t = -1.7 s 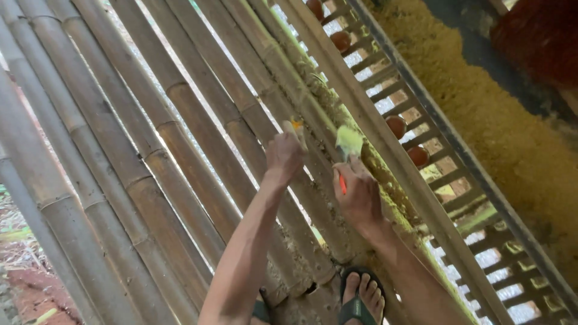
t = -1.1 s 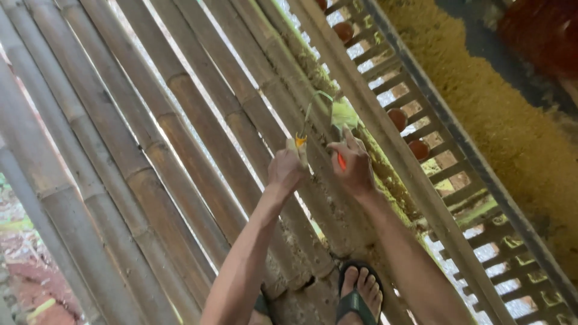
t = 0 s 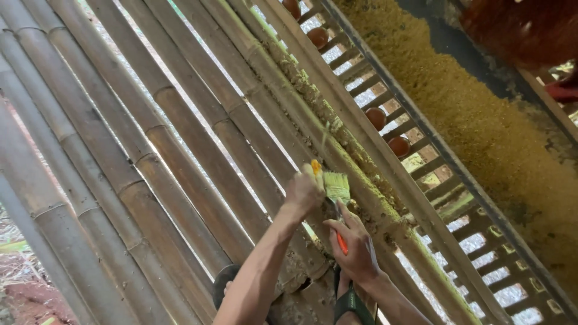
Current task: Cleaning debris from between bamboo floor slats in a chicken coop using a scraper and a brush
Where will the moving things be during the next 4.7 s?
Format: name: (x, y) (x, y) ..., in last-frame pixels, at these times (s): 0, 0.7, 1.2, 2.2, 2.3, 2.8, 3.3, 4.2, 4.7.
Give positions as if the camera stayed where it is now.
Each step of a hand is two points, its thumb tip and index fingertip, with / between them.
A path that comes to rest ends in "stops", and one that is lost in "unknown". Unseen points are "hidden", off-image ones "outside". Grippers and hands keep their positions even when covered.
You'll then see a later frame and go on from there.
yellow-handled metal hook scraper: (318, 161) (327, 164) (332, 172) (310, 153) (315, 154) (245, 140) (177, 162) (278, 101) (287, 113)
orange-handled paintbrush: (339, 209) (346, 210) (354, 204) (342, 166) (338, 148) (314, 130) (285, 127) (296, 138) (306, 164)
left hand: (317, 168)/(319, 172) (331, 175)/(330, 179) (334, 183)/(334, 190) (321, 169)/(312, 175) (323, 170)/(314, 178) (259, 159)/(248, 163) (191, 179)/(181, 186) (272, 117)/(278, 113) (282, 126)/(283, 128)
right hand: (333, 231)/(325, 222) (341, 236)/(333, 224) (346, 228)/(343, 213) (332, 178)/(328, 176) (331, 157)/(328, 156) (306, 146)/(302, 142) (278, 147)/(275, 142) (282, 158)/(294, 170) (294, 188)/(308, 196)

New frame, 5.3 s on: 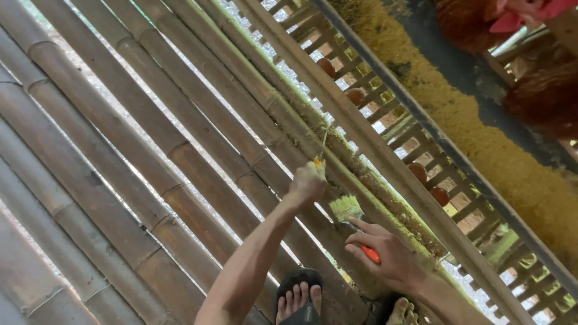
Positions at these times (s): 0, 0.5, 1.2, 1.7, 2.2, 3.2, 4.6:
yellow-handled metal hook scraper: (320, 158) (316, 158) (317, 183) (310, 162) (284, 153) (277, 132) (282, 177)
orange-handled paintbrush: (355, 227) (358, 206) (358, 189) (362, 187) (339, 167) (324, 149) (335, 184)
left hand: (322, 163)/(319, 175) (321, 186)/(310, 178) (320, 188)/(317, 199) (311, 166)/(306, 179) (295, 158)/(293, 169) (288, 140)/(283, 149) (294, 187)/(287, 192)
right hand: (348, 249)/(345, 250) (355, 224)/(351, 227) (356, 205)/(347, 199) (359, 203)/(352, 197) (332, 184)/(322, 178) (318, 167)/(311, 163) (333, 205)/(327, 204)

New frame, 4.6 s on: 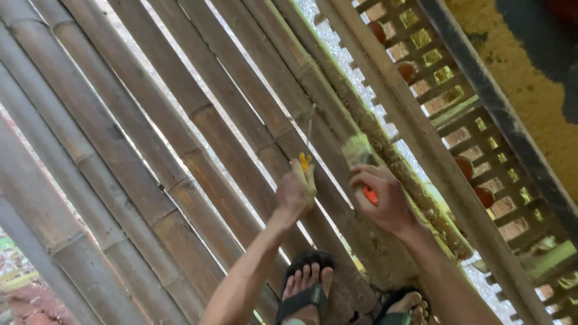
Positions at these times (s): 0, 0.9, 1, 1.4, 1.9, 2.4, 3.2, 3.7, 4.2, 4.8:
yellow-handled metal hook scraper: (305, 154) (291, 135) (290, 133) (332, 181) (339, 172) (354, 185) (272, 192) (306, 118) (329, 123) (345, 162)
orange-handled paintbrush: (364, 168) (319, 105) (323, 117) (382, 160) (374, 125) (344, 98) (312, 88) (317, 56) (332, 56) (328, 70)
left hand: (318, 167)/(309, 171) (301, 150)/(302, 152) (299, 147)/(301, 150) (335, 195)/(337, 186) (350, 186)/(346, 189) (371, 198)/(363, 199) (285, 201)/(288, 206) (314, 131)/(313, 133) (333, 134)/(331, 134) (354, 167)/(349, 172)
right hand: (358, 190)/(352, 188) (319, 132)/(318, 131) (330, 148)/(329, 147) (388, 189)/(381, 194) (375, 161)/(354, 153) (342, 122)/(334, 116) (315, 103)/(308, 108) (323, 76)/(312, 82) (339, 78)/(324, 80) (333, 90)/(320, 87)

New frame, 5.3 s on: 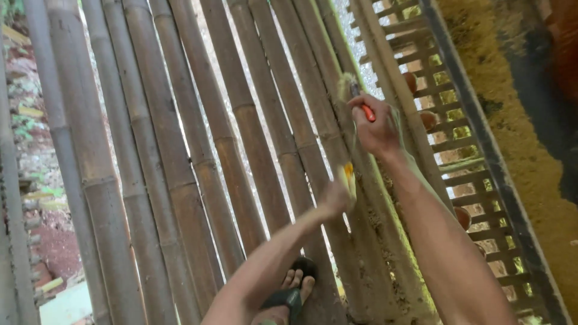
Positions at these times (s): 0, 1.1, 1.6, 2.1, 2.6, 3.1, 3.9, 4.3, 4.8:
yellow-handled metal hook scraper: (349, 163) (325, 164) (297, 170) (305, 183) (295, 184) (329, 195) (313, 222) (315, 217) (323, 223)
orange-handled paintbrush: (358, 96) (341, 107) (348, 118) (347, 143) (353, 160) (356, 183) (323, 126) (358, 195) (377, 228)
left hand: (361, 190)/(349, 183) (331, 175)/(326, 177) (307, 183)/(305, 187) (317, 199)/(313, 203) (307, 211)/(298, 208) (334, 209)/(332, 209) (322, 232)/(329, 238) (322, 226)/(329, 234) (331, 233)/(335, 242)
right hand: (354, 112)/(345, 108) (344, 116)/(334, 118) (344, 127)/(339, 131) (348, 154)/(340, 157) (350, 172)/(347, 176) (363, 199)/(358, 199) (330, 142)/(321, 134) (360, 202)/(354, 204) (378, 244)/(372, 241)

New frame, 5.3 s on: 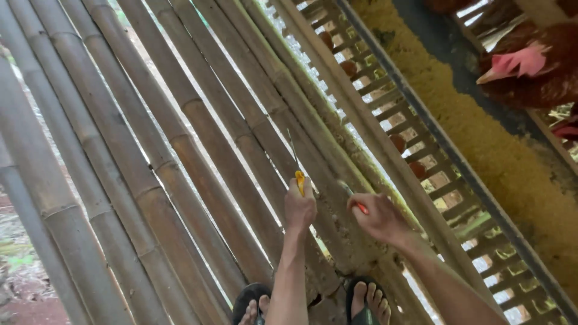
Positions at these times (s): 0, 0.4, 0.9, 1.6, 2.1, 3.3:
yellow-handled metal hook scraper: (299, 172) (287, 178) (288, 176) (293, 165) (302, 165) (342, 199)
orange-handled paintbrush: (352, 196) (305, 142) (308, 154) (336, 163) (338, 164) (393, 234)
left hand: (307, 179)/(308, 187) (295, 184)/(299, 192) (301, 184)/(299, 192) (305, 174)/(302, 185) (315, 173)/(312, 184) (347, 205)/(356, 216)
right hand: (354, 212)/(346, 215) (314, 162)/(305, 167) (294, 178)/(302, 176) (324, 182)/(334, 186) (331, 186)/(337, 190) (391, 255)/(388, 257)

